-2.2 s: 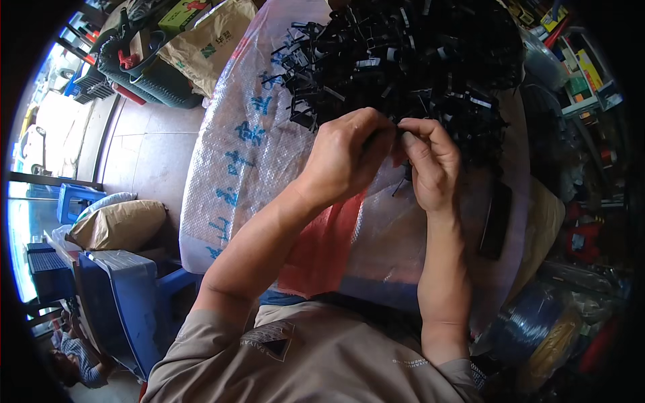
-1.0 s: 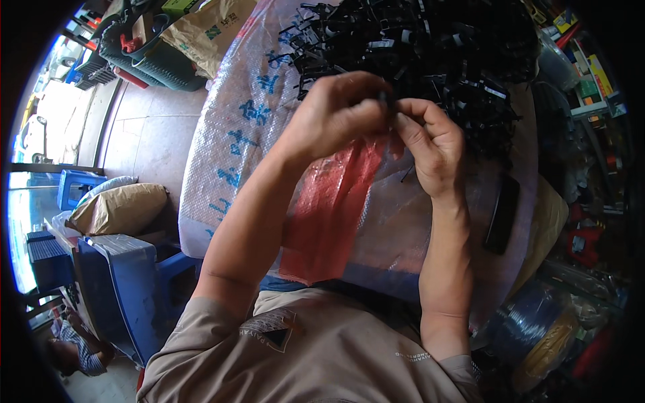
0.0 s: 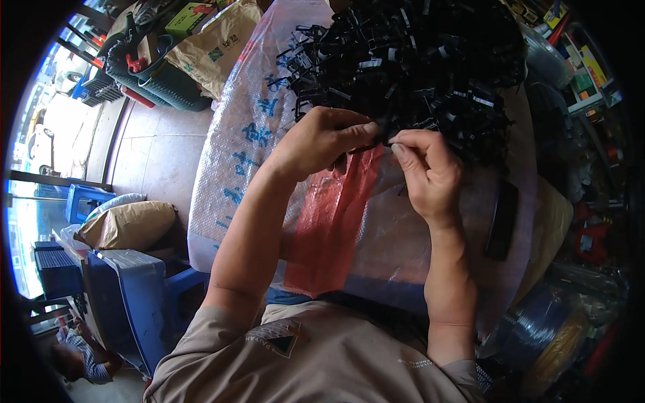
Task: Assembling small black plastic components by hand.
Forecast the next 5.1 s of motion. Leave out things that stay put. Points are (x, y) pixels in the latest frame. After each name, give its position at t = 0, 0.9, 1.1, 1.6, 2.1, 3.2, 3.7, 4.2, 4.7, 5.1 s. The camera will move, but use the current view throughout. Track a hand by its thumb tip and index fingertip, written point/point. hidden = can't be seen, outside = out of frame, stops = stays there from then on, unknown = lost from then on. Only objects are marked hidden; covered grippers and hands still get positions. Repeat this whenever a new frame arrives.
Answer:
small black plastic part: (384, 135) (394, 147) (392, 144) hidden hidden hidden hidden hidden hidden hidden
small black plastic part: hidden hidden hidden hidden hidden (341, 97) (392, 122) (399, 127) (405, 133) (391, 113)
handful of black plastic parts: (341, 159) hidden hidden (355, 148) (381, 136) (290, 101) (356, 126) (359, 136) (362, 146) (364, 154)
left hand: (377, 125)/(373, 124) (390, 159)/(394, 133) (393, 155)/(395, 133) (367, 105)/(383, 106) (409, 143)/(407, 122) (272, 66)/(284, 67) (391, 138)/(386, 99) (401, 139)/(399, 121) (398, 142)/(400, 127) (382, 118)/(389, 106)
right hand: (398, 145)/(403, 140) (400, 155)/(399, 161) (396, 154)/(397, 160) (400, 141)/(401, 128) (418, 129)/(410, 129) (353, 102)/(356, 103) (412, 130)/(412, 123) (414, 130)/(408, 121) (417, 134)/(411, 124) (407, 159)/(405, 152)

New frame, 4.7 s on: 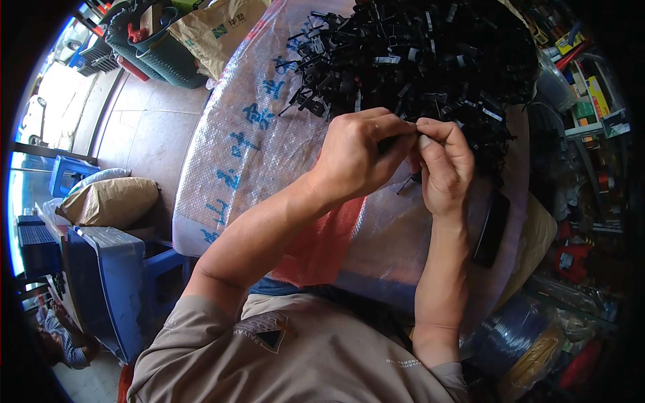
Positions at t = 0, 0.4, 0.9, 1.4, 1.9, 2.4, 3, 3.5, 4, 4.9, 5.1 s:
small black plastic part: (414, 134) (403, 113) (418, 160) hidden hidden hidden hidden hidden hidden hidden hidden
handful of black plastic parts: (369, 142) (370, 149) (324, 106) (271, 64) hidden hidden hidden hidden hidden hidden hidden
small black plastic part: hidden hidden hidden hidden hidden (426, 122) (419, 138) (427, 149) (424, 166) hidden hidden
small black plastic part: hidden hidden hidden hidden hidden hidden hidden hidden hidden (420, 134) (429, 123)
left hand: (407, 142)/(411, 127) (394, 116)/(401, 105) (415, 174)/(417, 155) (255, 28)/(279, 15) (218, 46)/(215, 37) (420, 131)/(422, 115) (411, 145)/(412, 143) (423, 155)/(425, 149) (418, 176)/(424, 164) (407, 148)/(402, 137) (413, 137)/(411, 117)
right hand: (426, 136)/(421, 126) (414, 160)/(411, 152) (427, 166)/(423, 166) (371, 95)/(382, 96) (407, 107)/(406, 111) (450, 107)/(431, 119) (425, 144)/(424, 134) (430, 157)/(427, 155) (431, 179)/(425, 173) (439, 141)/(439, 134) (423, 147)/(421, 140)

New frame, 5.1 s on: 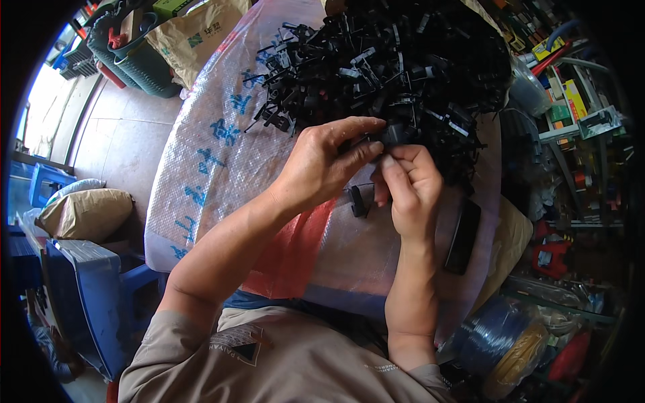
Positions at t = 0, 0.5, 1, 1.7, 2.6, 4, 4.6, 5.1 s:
small black plastic part: (395, 135) (394, 149) (382, 158) hidden hidden hidden hidden hidden
small black plastic part: hidden hidden hidden hidden hidden (402, 167) (392, 169) (383, 152)
left hand: (378, 150)/(377, 130) (380, 157)/(377, 144) (377, 171)/(375, 154) (373, 140)/(372, 124) (381, 158)/(381, 154) (336, 109)/(353, 115) (384, 180)/(388, 165) (377, 161)/(374, 154)
right hand: (389, 159)/(387, 152) (398, 157)/(401, 158) (386, 167)/(387, 169) (385, 164)/(389, 153) (397, 156)/(392, 146) (423, 147)/(412, 156) (415, 144)/(401, 157) (393, 158)/(388, 149)

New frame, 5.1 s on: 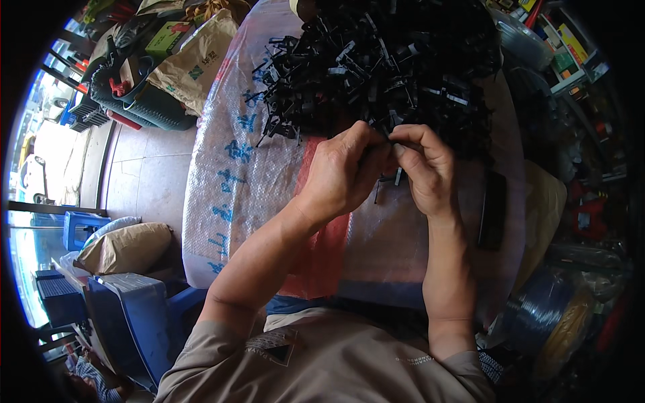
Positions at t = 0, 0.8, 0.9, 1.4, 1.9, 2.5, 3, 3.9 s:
small black plastic part: (388, 141) (398, 158) (394, 141) hidden hidden hidden hidden hidden
small black plastic part: hidden hidden hidden (384, 177) (397, 171) (395, 158) (399, 172) hidden
handful of black plastic parts: hidden hidden hidden (348, 173) hidden hidden hidden (336, 168)
left hand: (384, 151)/(379, 145) (396, 174)/(400, 154) (380, 145)/(396, 136) (376, 140)/(384, 141) (404, 181)/(408, 166) (403, 164)/(404, 146) (405, 181)/(409, 157) (372, 141)/(372, 136)
right hand: (399, 145)/(393, 137) (407, 166)/(404, 165) (412, 160)/(412, 156) (405, 189)/(407, 186) (415, 173)/(416, 159) (414, 167)/(419, 149) (417, 174)/(417, 173) (431, 142)/(420, 149)

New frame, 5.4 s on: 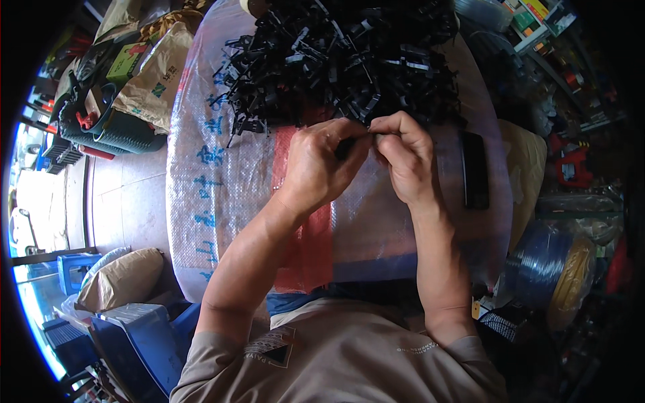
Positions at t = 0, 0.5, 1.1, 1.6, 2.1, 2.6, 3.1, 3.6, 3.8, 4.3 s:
small black plastic part: (367, 135) (373, 174) hidden hidden hidden hidden hidden hidden hidden hidden
small black plastic part: hidden hidden (381, 140) (395, 114) (394, 128) (385, 140) (372, 121) (391, 162) (383, 159) hidden
left hand: (364, 142)/(363, 138) (367, 185)/(374, 164) (186, 78)/(209, 61) (231, 120)/(235, 110) (386, 149)/(388, 110) (380, 153)/(379, 145) (364, 130)/(375, 117) (386, 180)/(395, 153) (384, 178)/(391, 153) (327, 116)/(335, 113)
right hand: (378, 137)/(371, 131) (378, 185)/(377, 188) (378, 141)/(379, 136) (386, 122)/(390, 99) (403, 131)/(401, 114) (396, 141)/(388, 131) (398, 166)/(398, 156) (397, 169)/(398, 170) (390, 169)/(392, 169) (395, 163)/(384, 147)

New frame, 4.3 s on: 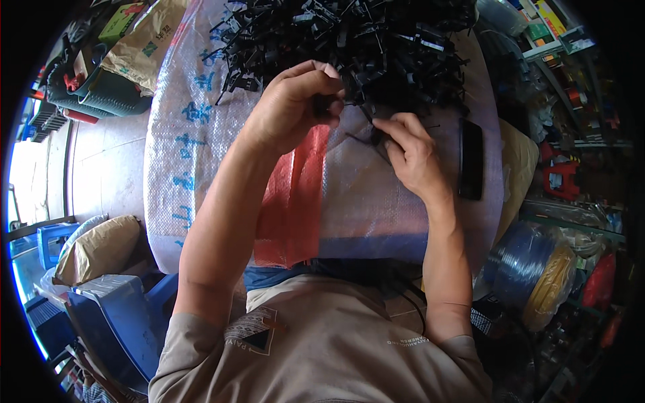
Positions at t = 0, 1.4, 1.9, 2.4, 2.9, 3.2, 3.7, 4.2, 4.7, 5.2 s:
small black plastic part: (379, 136) (383, 121) (394, 154) (372, 119) hidden hidden hidden hidden hidden hidden
small black plastic part: hidden hidden hidden hidden hidden (378, 122) (388, 126) (388, 110) (392, 146) hidden
handful of black plastic parts: (322, 104) hidden hidden (355, 148) hidden hidden hidden hidden hidden (304, 101)
left hand: (333, 78)/(342, 77) (379, 132)/(375, 128) (382, 161)/(394, 148) (372, 124)/(376, 119) (371, 110)/(364, 115) (378, 140)/(375, 112) (388, 133)/(389, 125) (379, 118)/(385, 102) (390, 159)/(391, 137) (318, 62)/(320, 75)
right hand: (395, 139)/(386, 121) (392, 130)/(387, 122) (396, 162)/(394, 160) (412, 124)/(417, 119) (412, 126)/(415, 124) (396, 145)/(401, 141) (404, 132)/(398, 119) (398, 148)/(401, 128) (400, 154)/(399, 154) (370, 94)/(373, 90)

